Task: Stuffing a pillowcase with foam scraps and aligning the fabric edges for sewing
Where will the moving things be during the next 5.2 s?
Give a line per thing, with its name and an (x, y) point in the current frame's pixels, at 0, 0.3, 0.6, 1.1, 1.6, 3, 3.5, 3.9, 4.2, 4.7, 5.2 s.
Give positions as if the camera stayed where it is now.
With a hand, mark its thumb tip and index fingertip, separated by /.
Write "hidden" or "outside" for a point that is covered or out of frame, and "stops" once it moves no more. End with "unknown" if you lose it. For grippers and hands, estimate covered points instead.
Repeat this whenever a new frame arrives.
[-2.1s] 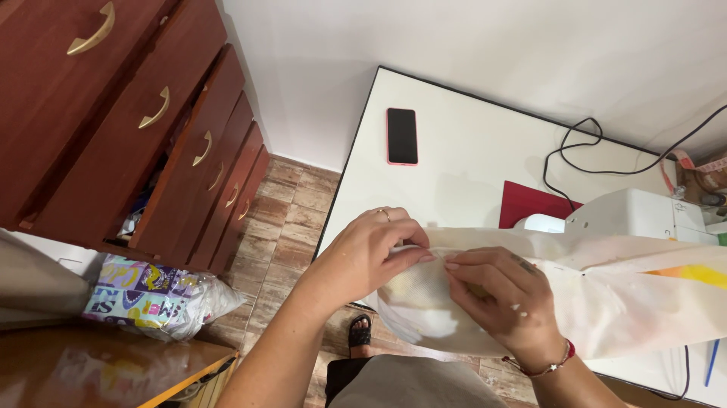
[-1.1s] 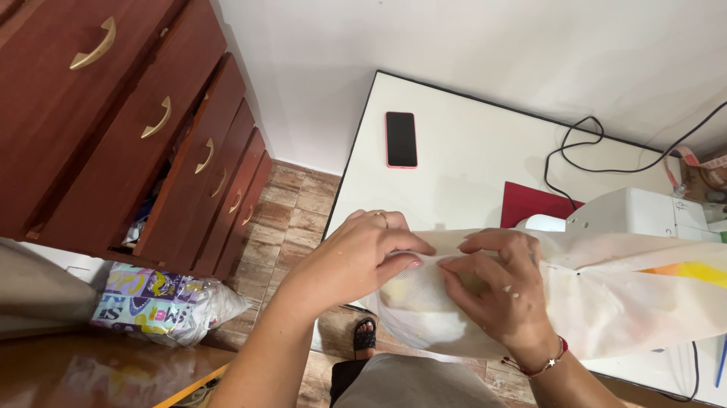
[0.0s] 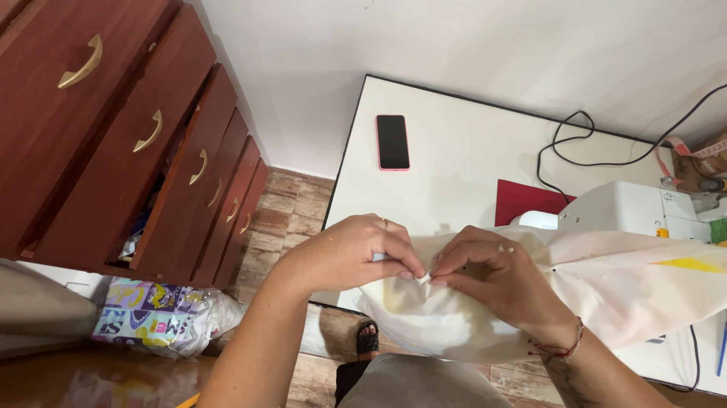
stuffed white pillowcase: (568, 289) (579, 290) (588, 300) (566, 296) (561, 335) (568, 352) (534, 334) (538, 331) (535, 330) (551, 334) (563, 343)
left hand: (415, 275)/(423, 279) (417, 279)/(428, 286) (384, 276)/(404, 266) (385, 244)/(406, 227) (603, 314)/(596, 284) (612, 330)/(580, 315) (596, 308)/(597, 299) (588, 306)/(571, 289) (590, 296)/(559, 280) (632, 312)/(626, 283) (633, 309)/(609, 299)
right hand: (435, 282)/(438, 276) (433, 298)/(430, 264) (439, 289)/(448, 265) (629, 375)/(664, 322) outside outside (704, 336)/outside (710, 318)/outside (709, 314)/outside (706, 311)/outside (714, 315)/outside

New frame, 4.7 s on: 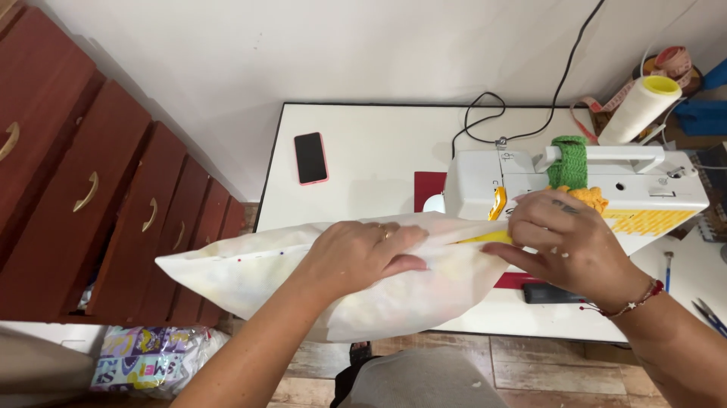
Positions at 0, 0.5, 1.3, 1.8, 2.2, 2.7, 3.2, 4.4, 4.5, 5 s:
stuffed white pillowcase: (346, 295) (353, 301) (355, 305) (355, 312) (354, 313) (355, 309) (373, 300) (354, 318) stops
left hand: (424, 263)/(410, 237) (422, 260)/(399, 254) (425, 274)/(409, 270) (428, 278)/(407, 276) (432, 288)/(421, 279) (424, 275)/(422, 273) (418, 264)/(410, 265) (425, 274)/(421, 269) stops
right hand: (485, 249)/(519, 240) (488, 251)/(525, 246) (492, 258)/(535, 258) (443, 305)/(449, 260) (453, 283)/(474, 275) (512, 246)/(517, 252) (581, 229)/(591, 224) (447, 294)/(447, 299) stops

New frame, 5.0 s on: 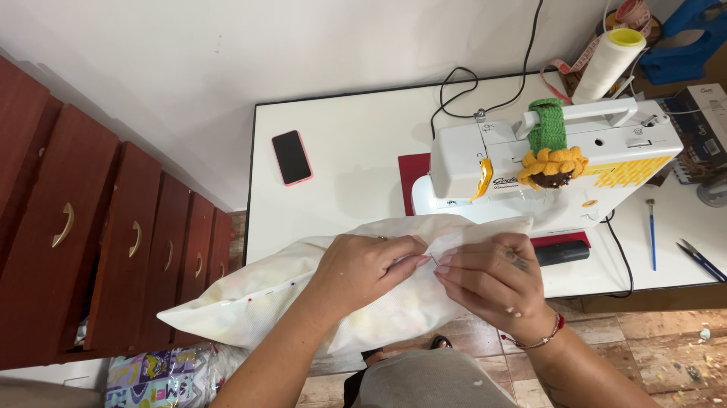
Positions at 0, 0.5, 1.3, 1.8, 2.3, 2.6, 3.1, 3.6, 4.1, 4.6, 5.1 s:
stuffed white pillowcase: (358, 311) (357, 312) (351, 312) (347, 308) (345, 306) (345, 303) (346, 304) (342, 304) (320, 292) (339, 293) (334, 296)
sewing pin: (434, 262) (436, 263) (433, 259) (435, 257) (434, 258) (434, 256) (433, 264) (420, 267) hidden hidden hidden
left hand: (422, 256)/(417, 253) (420, 256)/(417, 254) (424, 259)/(414, 259) (417, 264)/(421, 245) (410, 261)/(422, 263) (410, 259)/(421, 263) (417, 266)/(427, 270) (404, 281)/(413, 264) (462, 300)/(440, 259) (476, 280)/(475, 261) (469, 278)/(451, 275)
right hand: (443, 269)/(441, 272) (444, 270)/(443, 274) (444, 253)/(456, 269) (442, 253)/(448, 258) (441, 262)/(446, 263) (439, 261)/(442, 260) (435, 270)/(439, 267) (434, 278)/(444, 263) (509, 292)/(492, 235) (522, 275)/(520, 258) (540, 300)/(526, 297)

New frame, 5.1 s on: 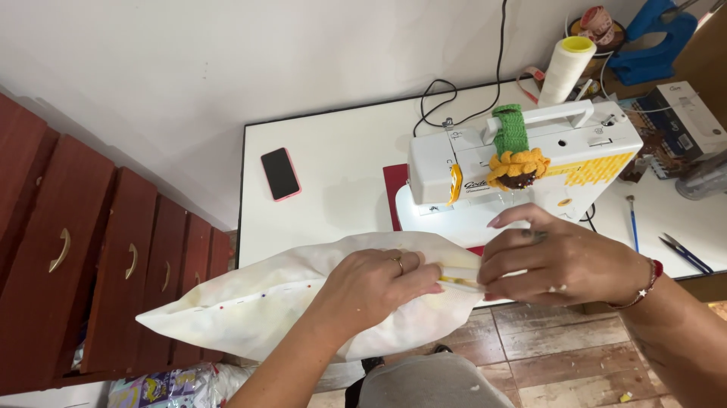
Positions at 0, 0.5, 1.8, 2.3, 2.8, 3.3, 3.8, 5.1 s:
stuffed white pillowcase: (307, 301) (305, 302) (293, 307) (294, 312) (297, 312) (295, 311) (291, 315) (304, 306)
left hand: (436, 279)/(419, 276) (441, 286)/(413, 278) (427, 286)/(406, 279) (427, 292)/(403, 286) (427, 292)/(404, 283) (427, 296)/(404, 288) (428, 302)/(405, 293) (430, 291)/(409, 287)
right hand: (499, 295)/(487, 294) (478, 289)/(492, 264) (469, 295)/(465, 270) (482, 281)/(463, 284) (467, 278)/(478, 259) (481, 295)/(466, 293) (477, 292)/(455, 279) (456, 283)/(464, 273)

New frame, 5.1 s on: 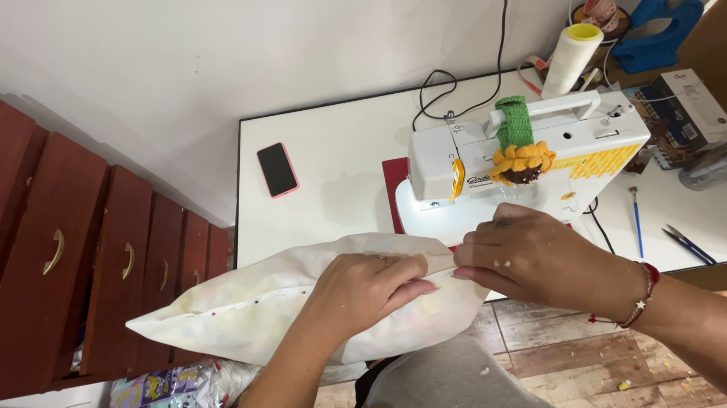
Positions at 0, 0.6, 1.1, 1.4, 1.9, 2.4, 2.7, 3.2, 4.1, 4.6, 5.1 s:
stuffed white pillowcase: (301, 301) (314, 301) (321, 299) (326, 298) (324, 295) (325, 292) (325, 293) (322, 298) (335, 300) stops
left hand: (429, 283)/(408, 279) (470, 282)/(434, 263) (476, 284)/(445, 258) (475, 274)/(441, 264) (464, 264)/(451, 258) (467, 269)/(450, 263) (467, 269)/(451, 262) (465, 263)/(462, 254) (479, 269)/(458, 263) (474, 265)/(468, 260) (476, 270)/(468, 265)
right hand: (456, 275)/(463, 265) (462, 268)/(483, 264) (466, 264)/(482, 257) (468, 262)/(478, 254) (494, 270)/(497, 243) (494, 265)/(489, 251) (481, 261)/(492, 252) (484, 257)/(491, 246) (485, 257)/(499, 248) (554, 181)/(559, 170) (530, 183)/(540, 177)

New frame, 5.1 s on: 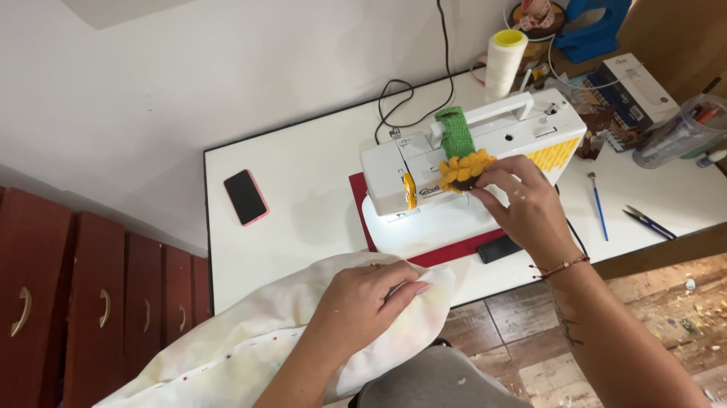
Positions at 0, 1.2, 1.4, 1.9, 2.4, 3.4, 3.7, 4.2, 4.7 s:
stuffed white pillowcase: (284, 338) (274, 335) (268, 339) (272, 344) (269, 342) (276, 348) (276, 348) (276, 342) (271, 337)
left hand: (423, 287)/(417, 282) (420, 283)/(414, 279) (422, 285)/(415, 285) (419, 284)/(409, 286) (422, 292)/(412, 288) (410, 306)/(421, 301) (415, 302)/(417, 305) (418, 299)/(424, 294) (394, 304)/(414, 269)
right hand: (474, 189)/(482, 183) (435, 286)/(444, 294) (427, 287)/(438, 294) (431, 278)/(439, 280) (435, 292)/(437, 285) (437, 281)/(441, 282) (432, 277)/(434, 279) (436, 281)/(425, 284) (454, 275)/(467, 258)

